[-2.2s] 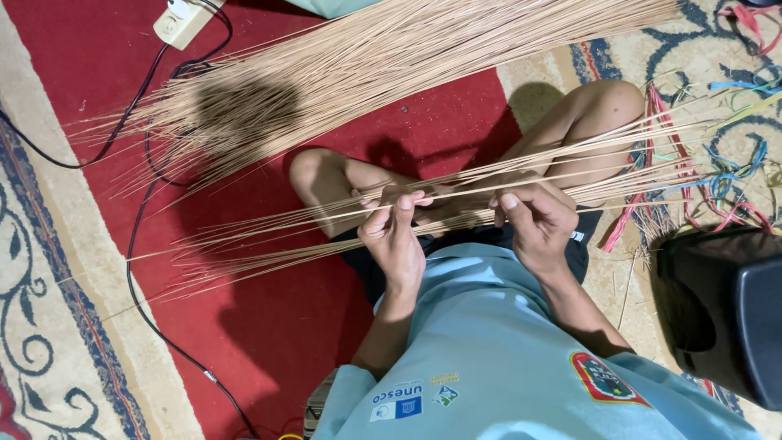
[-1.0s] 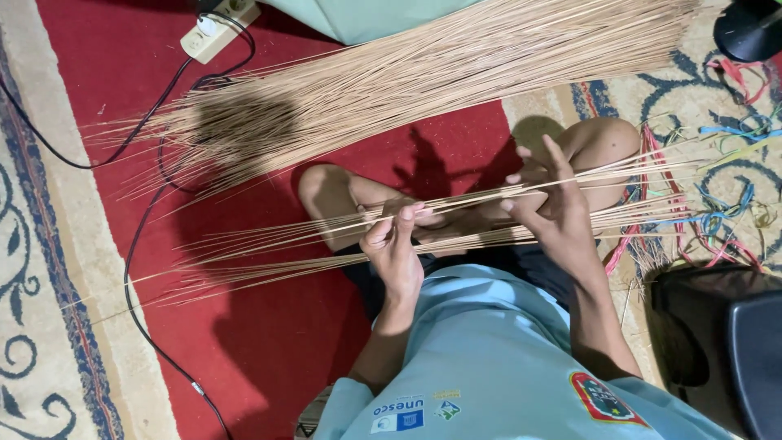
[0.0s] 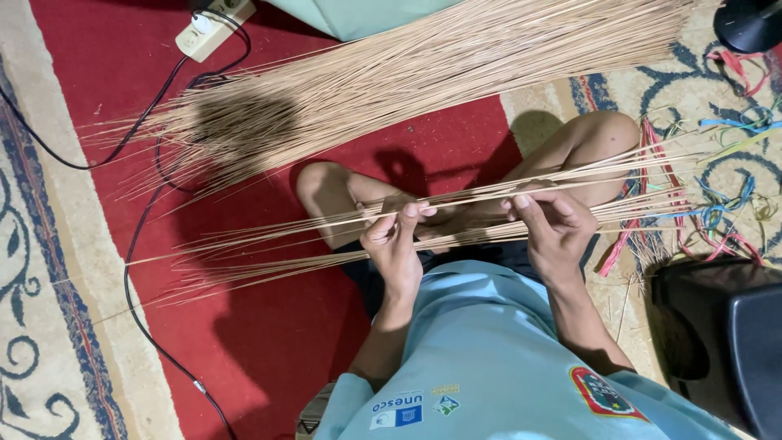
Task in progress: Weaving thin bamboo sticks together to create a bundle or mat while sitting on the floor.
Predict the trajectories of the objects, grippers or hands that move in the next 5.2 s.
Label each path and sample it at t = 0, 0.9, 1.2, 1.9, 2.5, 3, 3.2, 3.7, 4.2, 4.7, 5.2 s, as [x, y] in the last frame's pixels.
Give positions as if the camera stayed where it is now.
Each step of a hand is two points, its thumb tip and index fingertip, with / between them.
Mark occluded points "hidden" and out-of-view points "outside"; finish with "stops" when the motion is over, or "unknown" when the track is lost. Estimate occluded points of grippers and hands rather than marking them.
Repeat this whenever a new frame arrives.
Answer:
thin bamboo stick: [354, 219] [342, 219] [353, 224] [350, 225] [349, 228] [351, 233] [342, 250] [345, 244] [338, 270] [350, 250] [349, 239]
left hand: [417, 203]/[425, 210] [418, 204]/[427, 209] [424, 205]/[429, 206] [419, 206]/[426, 208] [422, 207]/[429, 209] [422, 203]/[439, 201] [436, 208]/[449, 205] [420, 214]/[439, 208] [440, 218]/[451, 210] [439, 214]/[454, 212] [436, 209]/[449, 206]
right hand: [514, 194]/[514, 197] [490, 203]/[492, 197] [503, 194]/[505, 203] [487, 205]/[487, 212] [492, 213]/[493, 171] [504, 183]/[493, 195] [507, 181]/[493, 191] [461, 230]/[469, 222] [490, 193]/[485, 200] [480, 202]/[478, 207] [454, 231]/[457, 240]

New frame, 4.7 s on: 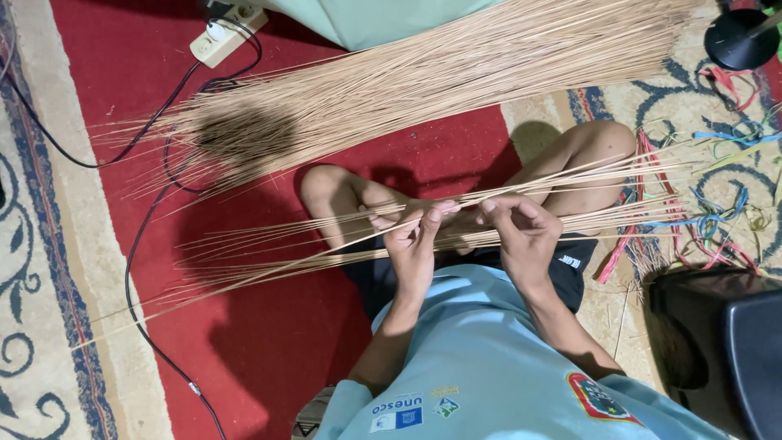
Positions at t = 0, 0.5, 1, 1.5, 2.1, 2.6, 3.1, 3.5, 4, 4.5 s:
thin bamboo stick: [354, 242] [353, 232] [348, 231] [348, 216] [334, 218] [335, 211] [335, 213] [330, 215] [333, 230] [312, 220]
left hand: [441, 208]/[456, 207] [439, 204]/[451, 202] [433, 205]/[450, 202] [426, 202]/[445, 204] [424, 200]/[437, 198] [419, 200]/[432, 198] [415, 202]/[429, 203] [432, 202]/[445, 199] [446, 205]/[454, 205] [429, 202]/[441, 204]
right hand: [482, 198]/[480, 203] [456, 225]/[459, 233] [473, 214]/[502, 143] [544, 180]/[537, 185] [544, 179]/[535, 185] [529, 185]/[519, 189] [510, 193]/[497, 183] [501, 196]/[490, 193] [513, 199]/[503, 195] [539, 191]/[535, 192]

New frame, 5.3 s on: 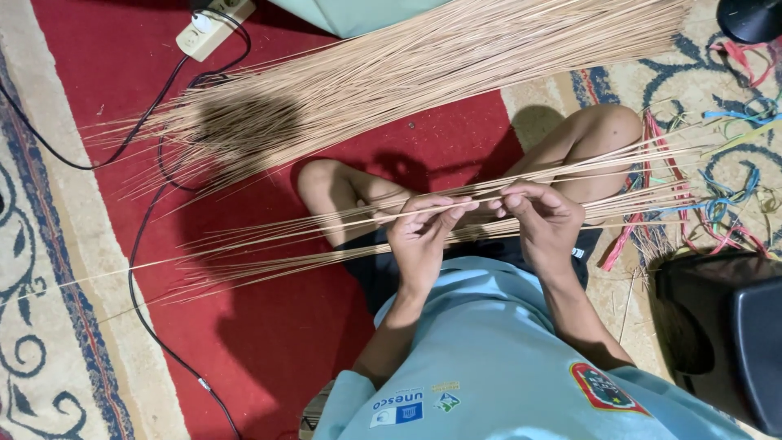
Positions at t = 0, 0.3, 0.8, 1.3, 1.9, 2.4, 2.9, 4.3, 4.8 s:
thin bamboo stick: [293, 236] [317, 223] [313, 221] [313, 211] [315, 211] [320, 216] [356, 199] hidden hidden
left hand: [464, 206]/[454, 205] [452, 207]/[441, 199] [438, 202]/[435, 198] [435, 199]/[436, 198] [429, 194]/[432, 192] [445, 193]/[441, 192] [375, 190]/[391, 187] [425, 211]/[430, 185] [424, 196]/[424, 195]
right hand: [505, 193]/[504, 188] [519, 188]/[518, 185] [506, 198]/[513, 180] [510, 194]/[508, 188] [509, 187]/[504, 183] [507, 183]/[513, 176] [618, 144]/[635, 142] [508, 200]/[510, 174] [513, 181]/[512, 175]

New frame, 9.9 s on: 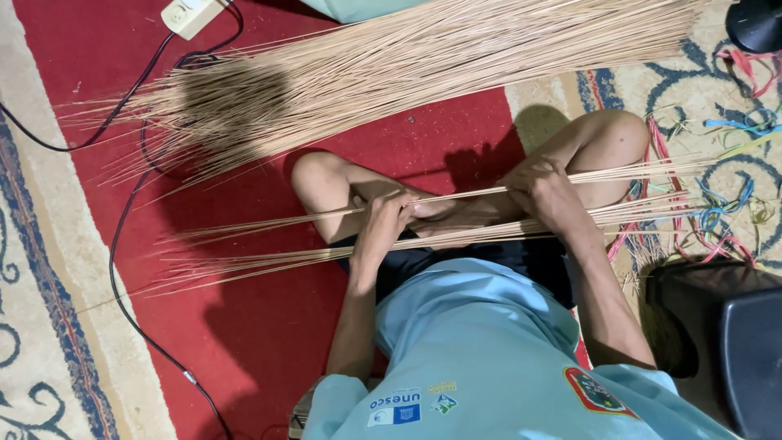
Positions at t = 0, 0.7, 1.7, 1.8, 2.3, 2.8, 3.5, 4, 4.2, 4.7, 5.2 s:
thin bamboo stick: hidden hidden [612, 140] [610, 149] [598, 156] [596, 175] [586, 183] [588, 198] [592, 200] [594, 199] [594, 208]
left hand: [416, 205]/[421, 199] [318, 108]/[316, 93] [319, 171]/[318, 173] [332, 172]/[331, 153] [343, 188]/[352, 173] [397, 196]/[415, 191] [388, 209]/[398, 199] [381, 205]/[397, 212] [381, 211]/[396, 217] [403, 214]/[413, 211] [399, 206]/[408, 208]
right hand: [507, 198]/[509, 189] [503, 178]/[506, 167] [650, 116]/[616, 141] [649, 125]/[614, 152] [632, 136]/[600, 160] [521, 181]/[524, 180] [516, 184]/[510, 190] [501, 195]/[496, 199] [496, 198]/[493, 204] [501, 194]/[493, 201] [495, 201]/[486, 204]

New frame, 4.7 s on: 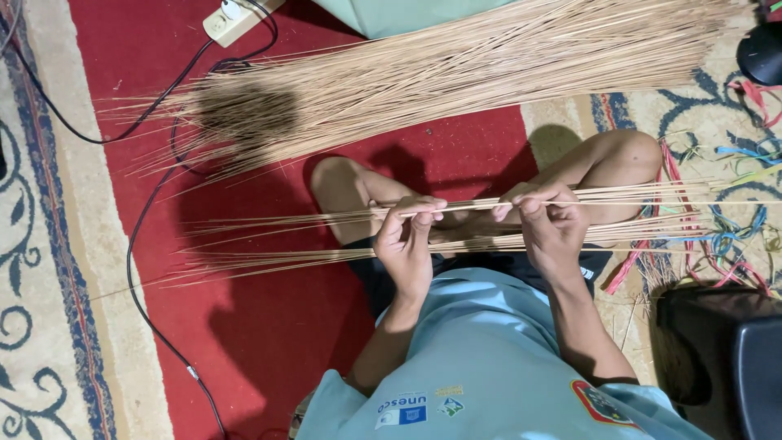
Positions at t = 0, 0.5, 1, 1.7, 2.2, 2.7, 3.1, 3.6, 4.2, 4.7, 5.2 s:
thin bamboo stick: [611, 203] [610, 212] [606, 226] [609, 209] [608, 215] [610, 217] [610, 223] [614, 203] [614, 205] [615, 188] [602, 211]
left hand: [428, 210]/[436, 209] [423, 202]/[431, 206] [424, 192]/[423, 207] [459, 202]/[450, 206] [442, 207]/[436, 207] [462, 205]/[435, 211] [454, 195]/[430, 209] [464, 213]/[451, 208] [469, 204]/[440, 209] [478, 205]/[484, 199] [434, 200]/[458, 202]
right hand: [521, 197]/[512, 204] [515, 204]/[505, 207] [501, 203]/[494, 205] [528, 200]/[518, 205] [525, 202]/[515, 209] [526, 202]/[516, 209] [513, 207]/[506, 211] [542, 199]/[532, 206] [531, 198]/[522, 207] [523, 195]/[515, 203] [494, 208]/[489, 216]

